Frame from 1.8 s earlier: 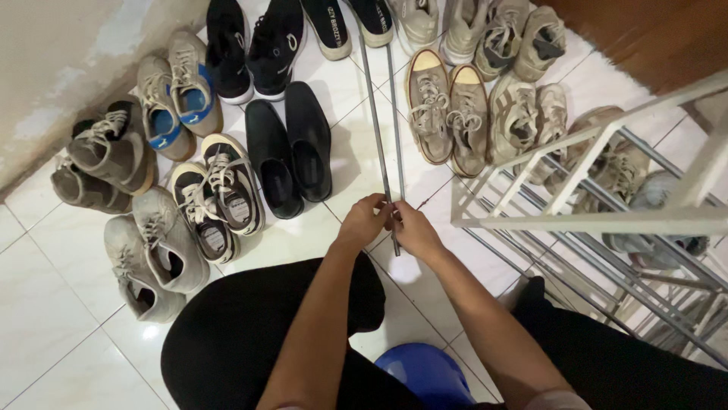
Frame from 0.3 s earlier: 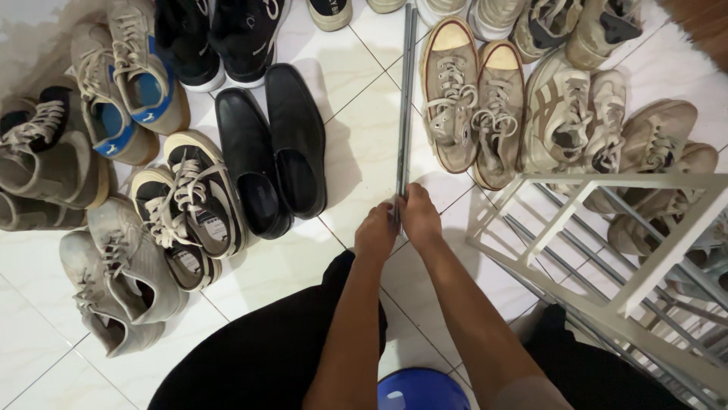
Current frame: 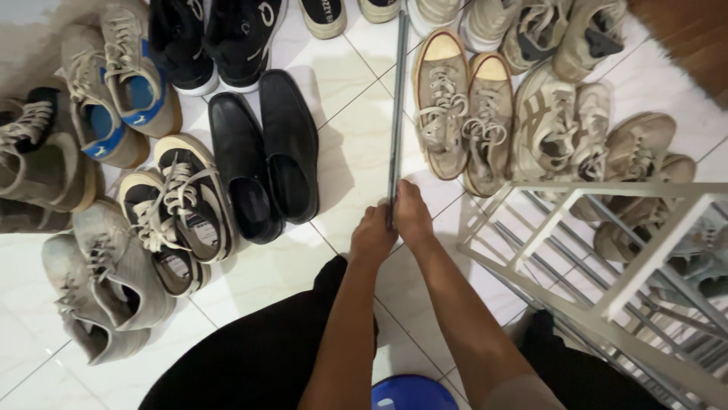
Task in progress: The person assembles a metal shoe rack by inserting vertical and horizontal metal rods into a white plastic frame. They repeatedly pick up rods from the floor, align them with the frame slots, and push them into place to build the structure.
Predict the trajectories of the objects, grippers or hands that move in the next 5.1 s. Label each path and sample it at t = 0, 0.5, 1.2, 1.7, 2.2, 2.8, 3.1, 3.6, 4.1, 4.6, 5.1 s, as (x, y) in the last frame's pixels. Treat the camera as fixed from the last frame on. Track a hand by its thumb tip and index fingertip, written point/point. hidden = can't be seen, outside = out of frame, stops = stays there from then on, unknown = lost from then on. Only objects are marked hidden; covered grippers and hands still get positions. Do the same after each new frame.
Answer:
gray metal rod: (396, 122) (407, 103) stops
white plastic shoe rack with metal rails: (620, 285) (620, 285) (620, 285) outside (725, 330) (705, 319) (690, 310) (702, 320) (707, 321) (709, 322) (714, 315)
left hand: (392, 225)/(387, 204) (403, 217)/(405, 193) outside outside outside outside outside outside outside outside outside
right hand: (399, 194)/(400, 184) (429, 233)/(428, 211) outside outside outside outside outside outside outside outside outside

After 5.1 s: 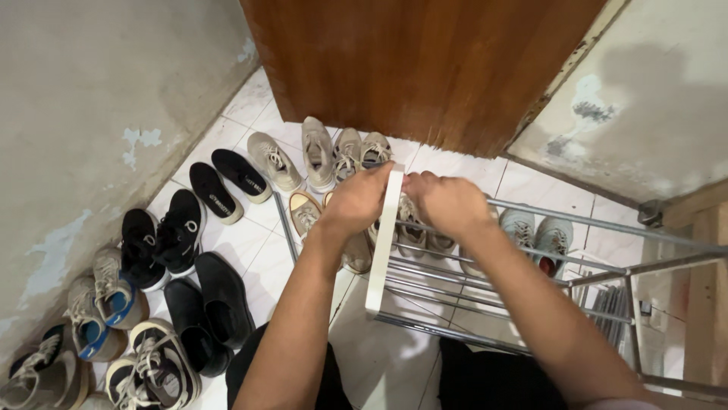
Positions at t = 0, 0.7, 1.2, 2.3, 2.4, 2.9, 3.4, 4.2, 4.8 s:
gray metal rod: (560, 214) (557, 216) (531, 201) (651, 163) (651, 163) (651, 163) (651, 163) (626, 167) (626, 168)
white plastic shoe rack with metal rails: (512, 279) (521, 280) (520, 277) (548, 252) (551, 249) (543, 238) (504, 241) (512, 255) (506, 259)
left hand: (397, 186)/(396, 175) (403, 186)/(401, 178) (405, 188)/(411, 177) (571, 259)/(562, 227) (584, 262)/(575, 234) (645, 263)/(638, 241) (689, 210)/(726, 176) outside/(709, 217) outside/(701, 213)
right hand: (413, 191)/(424, 190) (418, 194)/(426, 199) (430, 180)/(440, 170) (693, 269)/(714, 263) (716, 278)/outside outside (717, 224)/outside outside outside

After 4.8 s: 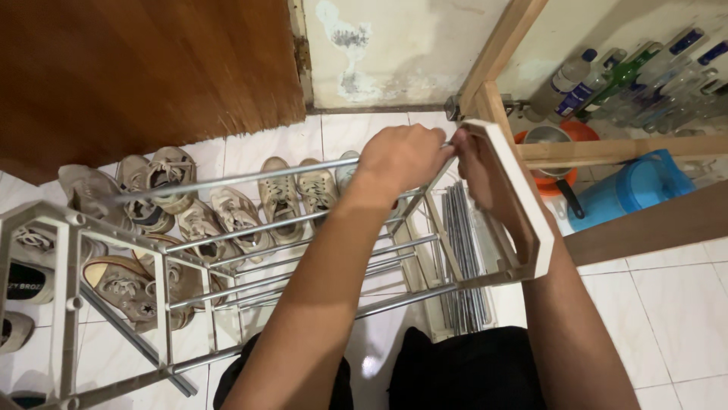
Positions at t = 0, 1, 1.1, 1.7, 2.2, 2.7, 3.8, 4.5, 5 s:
gray metal rod: (284, 172) (323, 190) (338, 188) (339, 155) (386, 150) (270, 227) outside outside (121, 396)
white plastic shoe rack with metal rails: (301, 268) (299, 267) (297, 266) (284, 256) (368, 245) stops
left hand: (446, 152)/(430, 148) (436, 161)/(436, 137) (439, 165)/(443, 138) (446, 166)/(431, 155) (451, 157)/(432, 162) outside/(89, 251) outside outside outside
right hand: (460, 133)/(456, 155) (453, 146)/(463, 147) (456, 152)/(465, 147) (461, 144)/(465, 134) (509, 130)/(503, 101) (305, 224)/(306, 191) outside outside outside

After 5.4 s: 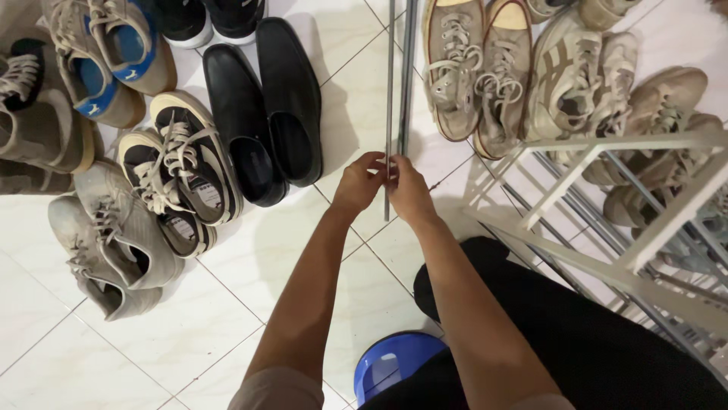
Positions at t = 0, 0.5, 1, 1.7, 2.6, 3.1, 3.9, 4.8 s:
gray metal rod: (389, 108) (389, 82) (392, 84) (410, 72) stops
gray metal rod: outside outside outside outside outside outside outside (721, 343)
white plastic shoe rack with metal rails: (620, 239) (620, 239) (620, 239) (620, 239) (620, 239) (674, 227) (678, 222) (662, 221)
left hand: (383, 174)/(383, 157) (376, 170)/(387, 147) (375, 163)/(391, 135) (411, 159)/(421, 134) (638, 280)/(659, 224) (675, 245)/(678, 198) (727, 238)/(685, 209) (677, 208)/(653, 194)
right hand: (384, 179)/(389, 159) (382, 197)/(381, 167) (397, 192)/(402, 165) (420, 144)/(427, 111) outside (647, 271)/(671, 254) (637, 225)/(619, 213) (623, 230)/(616, 230)

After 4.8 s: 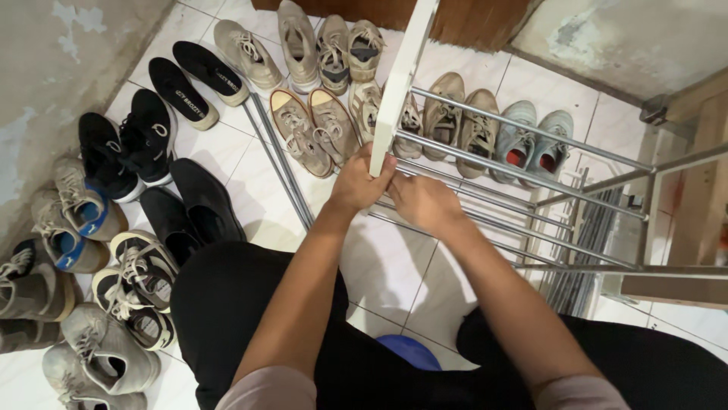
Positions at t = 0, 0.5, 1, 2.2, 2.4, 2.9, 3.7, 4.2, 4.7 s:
left hand: (394, 162)/(389, 162) (401, 168)/(394, 168) (397, 160)/(390, 171) (399, 161)/(394, 176) (401, 169)/(393, 177) (400, 180)/(395, 177) (397, 189)/(400, 175) (396, 179)/(395, 164) (398, 180)/(370, 168)
right hand: (392, 189)/(401, 193) (391, 183)/(397, 185) (397, 191)/(402, 193) (388, 188)/(399, 188) (391, 193)/(400, 199) (387, 196)/(404, 203) (386, 201)/(408, 203) (392, 195)/(404, 190) (513, 224)/(521, 211)

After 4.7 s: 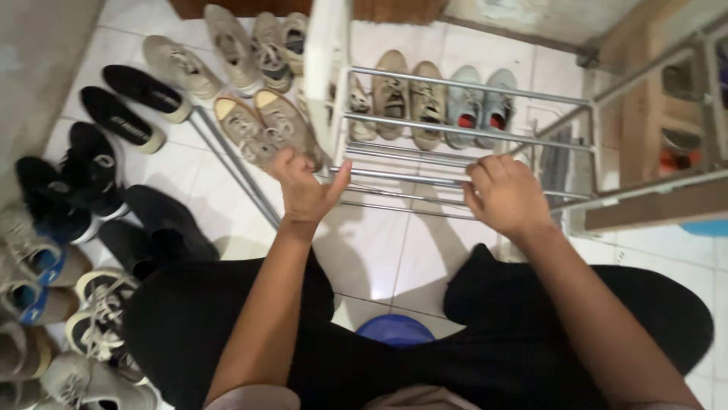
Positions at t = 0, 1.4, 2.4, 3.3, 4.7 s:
gray metal rod: (461, 183) (437, 186) (427, 186) (420, 193) (413, 208)
white plastic shoe rack with metal rails: (461, 148) (438, 146) (430, 145) (423, 151) (424, 151)
left hand: (348, 165)/(316, 159) (576, 191)/(558, 191) (554, 194)/(545, 195) (545, 196)/(541, 196) (555, 217)/(527, 209)
right hand: (468, 186)/(472, 172) (586, 171)/(580, 180) (575, 174)/(572, 181) (576, 179)/(573, 185) (573, 183)/(575, 185)

